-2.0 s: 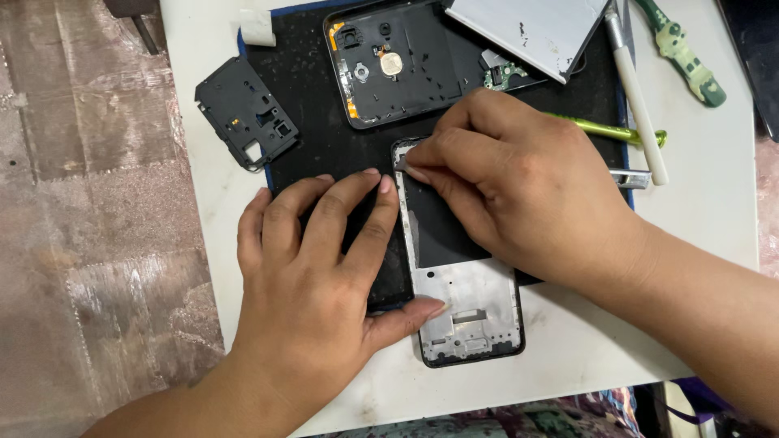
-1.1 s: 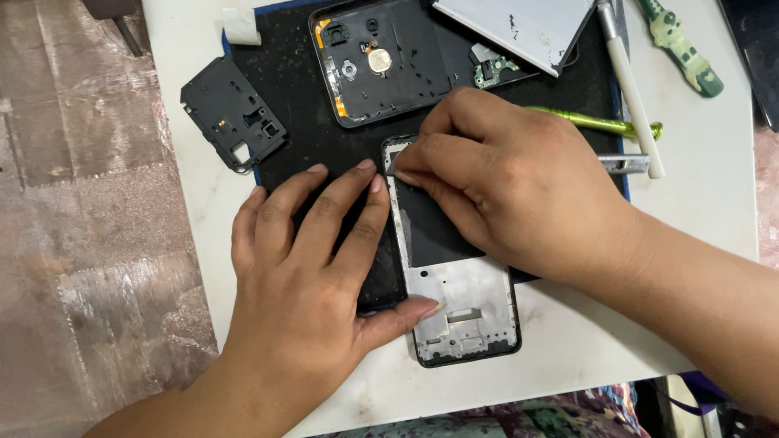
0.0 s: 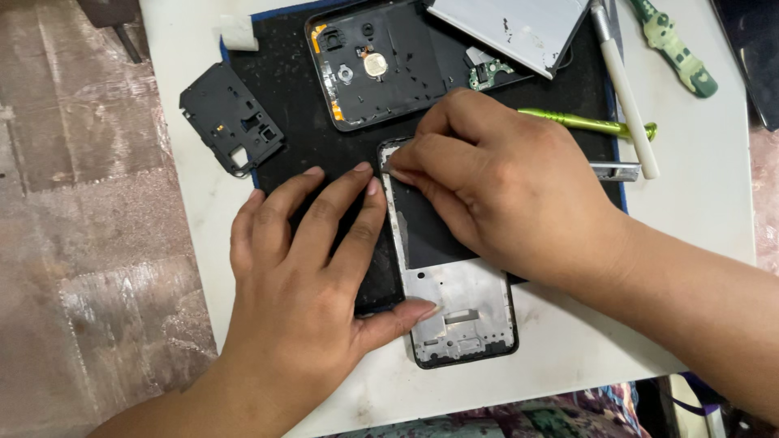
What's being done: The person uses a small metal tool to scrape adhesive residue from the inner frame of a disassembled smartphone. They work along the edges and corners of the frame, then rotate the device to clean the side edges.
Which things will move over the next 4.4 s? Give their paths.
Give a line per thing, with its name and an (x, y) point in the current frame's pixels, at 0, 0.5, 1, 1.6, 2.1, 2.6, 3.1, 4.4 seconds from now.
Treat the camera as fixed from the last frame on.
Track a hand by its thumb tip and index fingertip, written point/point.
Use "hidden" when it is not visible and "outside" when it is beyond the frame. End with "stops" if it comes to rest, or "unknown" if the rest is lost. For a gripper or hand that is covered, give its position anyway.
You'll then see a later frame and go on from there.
right hand: (417, 187)/(407, 166) (415, 194)/(408, 176) (415, 189)/(401, 159) (422, 194)/(399, 166) (422, 186)/(405, 163) (418, 192)/(401, 169) (420, 190)/(403, 164) (424, 201)/(406, 183)

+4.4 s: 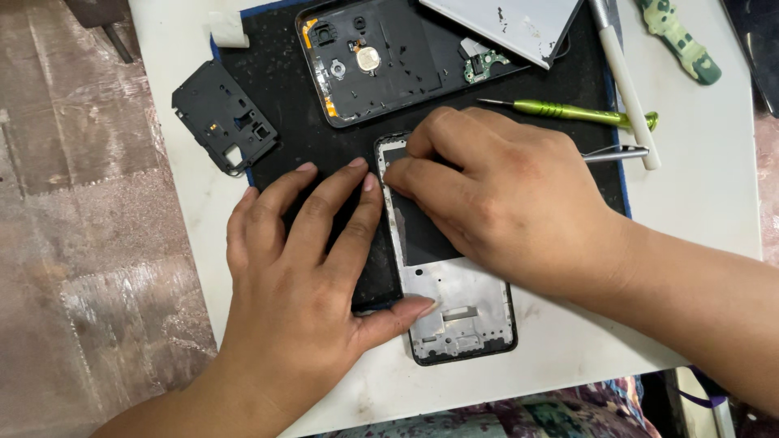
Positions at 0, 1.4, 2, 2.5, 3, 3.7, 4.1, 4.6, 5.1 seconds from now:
silver metal utility knife: (606, 155) (612, 153) (640, 144) (658, 117) (632, 141) (627, 139) (625, 133) stops
silver and black phone inner frame: (446, 248) (447, 249) (452, 230) stops
left hand: (428, 310)/(371, 190) (429, 310)/(373, 188) (433, 376)/(362, 185) (438, 376)/(363, 183) (438, 380)/(366, 179) (437, 379)/(368, 177) stops
right hand: (421, 198)/(401, 179) (425, 208)/(405, 187) (423, 174)/(411, 155) (418, 166)/(430, 134) (415, 176)/(413, 158) (414, 170)/(409, 153) (411, 179)/(409, 158) stops

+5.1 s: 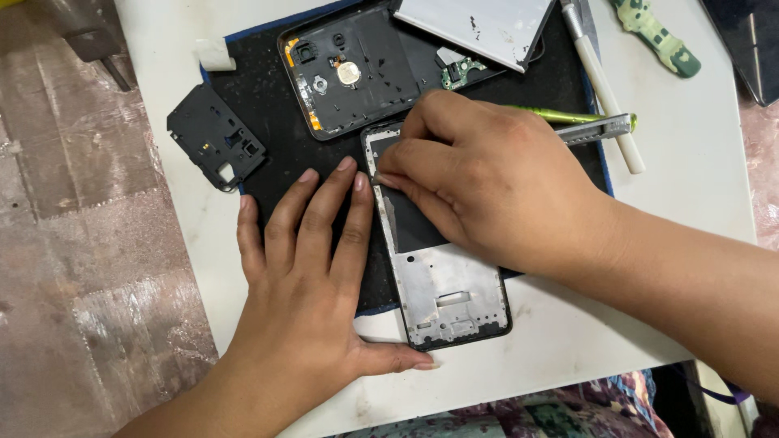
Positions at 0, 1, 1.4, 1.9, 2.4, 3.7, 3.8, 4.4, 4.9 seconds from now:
silver metal utility knife: (588, 131) (585, 132) (584, 126) (585, 129) (584, 135) (583, 148) (584, 145) (594, 159) (576, 179)
right hand: (394, 186)/(392, 171) (398, 190)/(392, 172) (397, 194)/(391, 179) (395, 192)/(393, 177) (395, 193)/(393, 177) (400, 204)/(391, 187) (400, 205)/(391, 188) (416, 197)/(393, 172) (403, 211)/(386, 186)

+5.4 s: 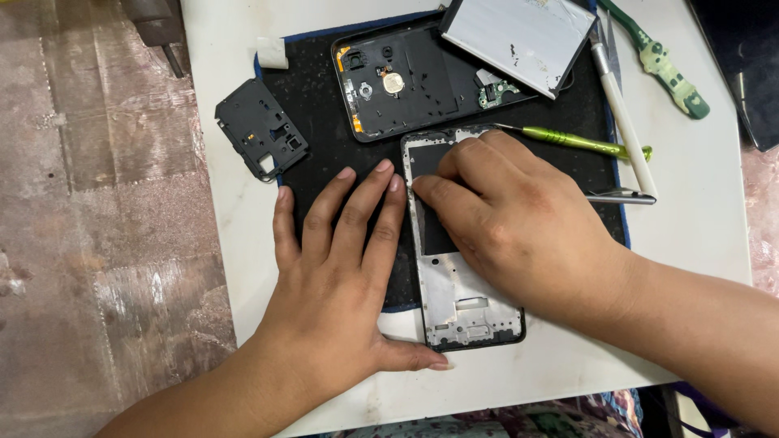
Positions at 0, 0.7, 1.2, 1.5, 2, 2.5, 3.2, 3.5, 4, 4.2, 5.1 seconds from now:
silver metal utility knife: (612, 198) (622, 191) (617, 198) (618, 201) (624, 191) (618, 201) (610, 149) (627, 157) (624, 163) (623, 160) (618, 154)
right hand: (456, 213)/(424, 183) (453, 233)/(429, 210) (443, 220)/(431, 196) (451, 220)/(428, 196) (450, 224)/(432, 202) (448, 230)/(425, 207) (458, 217)/(424, 199) (441, 195)/(435, 181) (438, 201)/(429, 187) (439, 202)/(430, 188) (439, 206)/(432, 194)

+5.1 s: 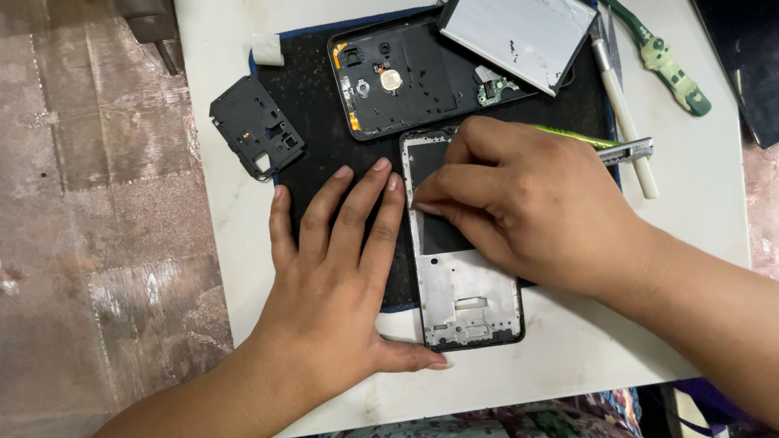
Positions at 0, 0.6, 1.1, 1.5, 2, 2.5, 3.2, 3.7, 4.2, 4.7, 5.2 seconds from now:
silver metal utility knife: (618, 153) (629, 160) (630, 159) (626, 155) (624, 147) (622, 144) (629, 139) stops
right hand: (439, 206)/(432, 194) (443, 203)/(434, 189) (442, 194)/(436, 182) (442, 194)/(436, 180) (437, 176)/(431, 162) (438, 180)/(431, 167) (434, 152)/(437, 137) (438, 164)/(436, 151) stops

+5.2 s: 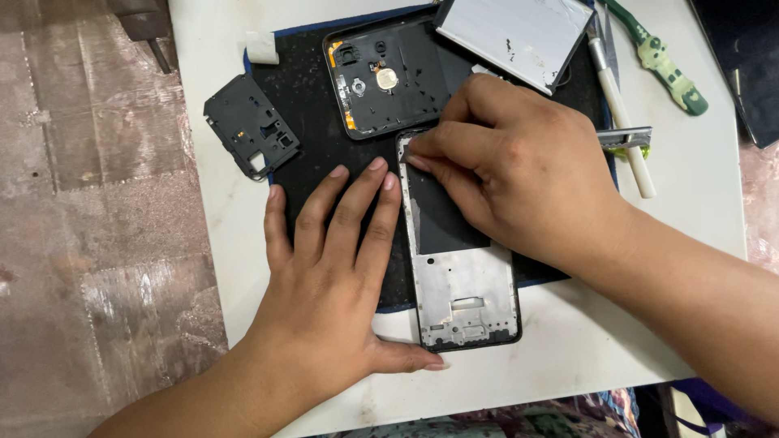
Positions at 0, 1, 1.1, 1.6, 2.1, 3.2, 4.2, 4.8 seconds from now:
silver metal utility knife: (617, 139) (622, 133) (613, 139) (609, 138) (609, 130) (611, 153) (611, 148) (616, 178)
right hand: (428, 164)/(427, 152) (424, 143)/(426, 124) (415, 140)/(418, 122) (415, 144)/(418, 126) (424, 173)/(422, 158) (425, 179)/(422, 167) (425, 179)/(422, 167) (446, 208)/(416, 192)

